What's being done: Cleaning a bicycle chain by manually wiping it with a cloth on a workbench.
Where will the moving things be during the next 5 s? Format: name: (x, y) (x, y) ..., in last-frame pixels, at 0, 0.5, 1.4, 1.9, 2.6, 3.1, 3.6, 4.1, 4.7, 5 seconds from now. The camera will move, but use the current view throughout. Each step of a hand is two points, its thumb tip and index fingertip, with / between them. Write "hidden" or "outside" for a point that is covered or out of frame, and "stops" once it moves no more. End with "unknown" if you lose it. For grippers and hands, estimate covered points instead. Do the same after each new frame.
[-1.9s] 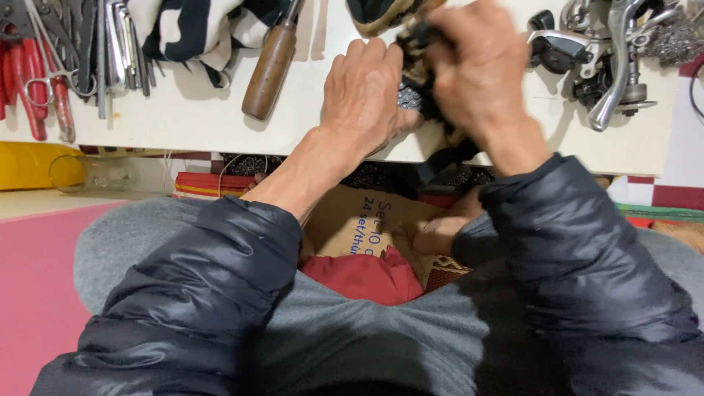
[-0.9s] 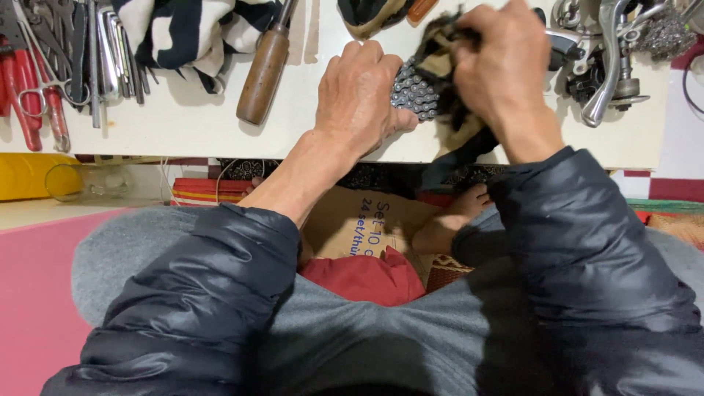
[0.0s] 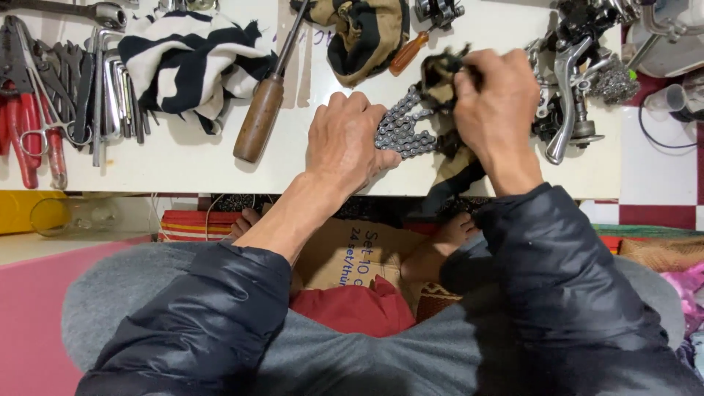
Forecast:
silver bicycle chain: (400, 130) (400, 133) (393, 130) (395, 123) (402, 124) (385, 126) (378, 131) (375, 139) stops
tan and black striped rag: (449, 121) (442, 122) (422, 158) (419, 170) (439, 160) (402, 167) (409, 157) (407, 158) (415, 163) (412, 164)
left hand: (405, 159)/(379, 118) (395, 161)/(379, 122) (392, 159)/(375, 129) (395, 155)/(372, 134) (400, 161)/(375, 133) (368, 174)/(346, 133) (373, 170)/(348, 129) (373, 165)/(348, 135) (367, 158)/(348, 140) (368, 156)/(349, 140)
right hand: (461, 74)/(465, 69) (452, 75)/(455, 66) (426, 129)/(426, 116) (423, 152)/(424, 143) (453, 142)/(454, 129) (411, 151)/(410, 142) (402, 129)/(404, 121) (397, 123)/(407, 116) (409, 120)/(412, 113) (405, 122)/(409, 115)

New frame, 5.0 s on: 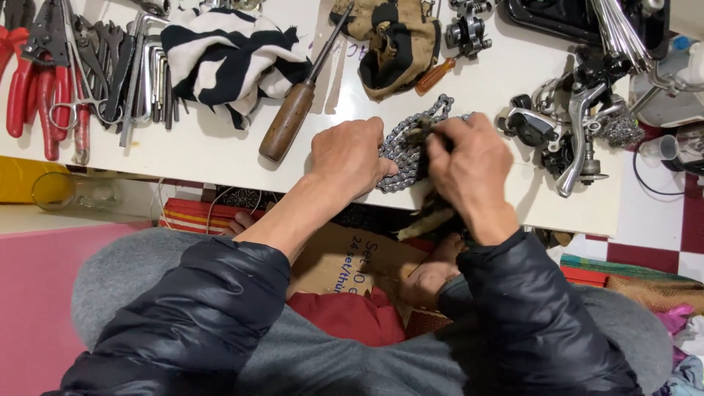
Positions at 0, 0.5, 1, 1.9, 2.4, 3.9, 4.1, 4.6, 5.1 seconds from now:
silver bicycle chain: (403, 152) (414, 142) (428, 172) (434, 163) (437, 164) (431, 163) (426, 164) stops
tan and black striped rag: (431, 181) (442, 184) (462, 192) (472, 197) (477, 188) (461, 179) (445, 184) (457, 184) (460, 187)
left hand: (390, 168)/(373, 150) (401, 173)/(380, 162) (414, 142)/(445, 145) (417, 188)/(436, 148) (422, 192)/(422, 152) (416, 188)/(418, 147) (415, 190)/(417, 148) (414, 186)/(414, 149) (408, 198)/(414, 120)
right hand: (430, 140)/(435, 133) (449, 156)/(450, 147) (472, 164)/(475, 151) (476, 166)/(477, 159) (488, 160)/(492, 151) (465, 154)/(469, 149) (447, 163)/(449, 156) (463, 162)/(460, 152) (466, 163)/(465, 154)

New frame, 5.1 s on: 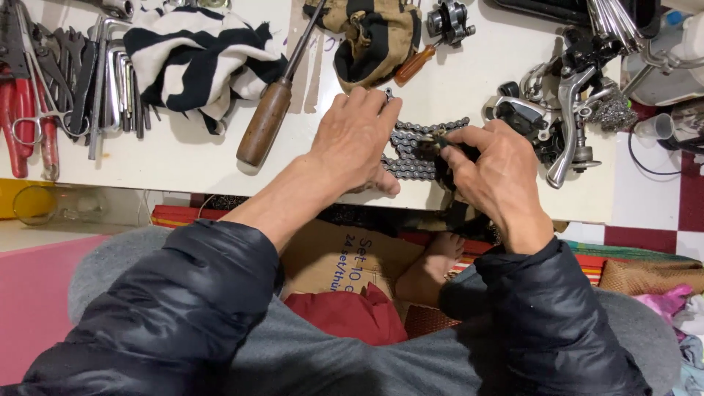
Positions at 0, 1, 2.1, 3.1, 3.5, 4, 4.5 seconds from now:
silver bicycle chain: (410, 151) (393, 147) (394, 149) (420, 149) (424, 146) (416, 143) (410, 148)
tan and black striped rag: (447, 176) (419, 169) (429, 173) (462, 162) (501, 145) (497, 143) (478, 148)
left hand: (395, 190)/(396, 111) (366, 161)/(373, 132) (366, 136)/(365, 140) (377, 160)/(386, 134) (370, 151)/(362, 157) (347, 124)/(350, 118) (361, 138)/(359, 132)
right hand: (451, 151)/(449, 142) (421, 147)/(420, 134) (435, 149)/(433, 140) (478, 131)/(473, 119) (519, 107)/(519, 87) (514, 102)/(514, 84) (492, 100)/(490, 79)

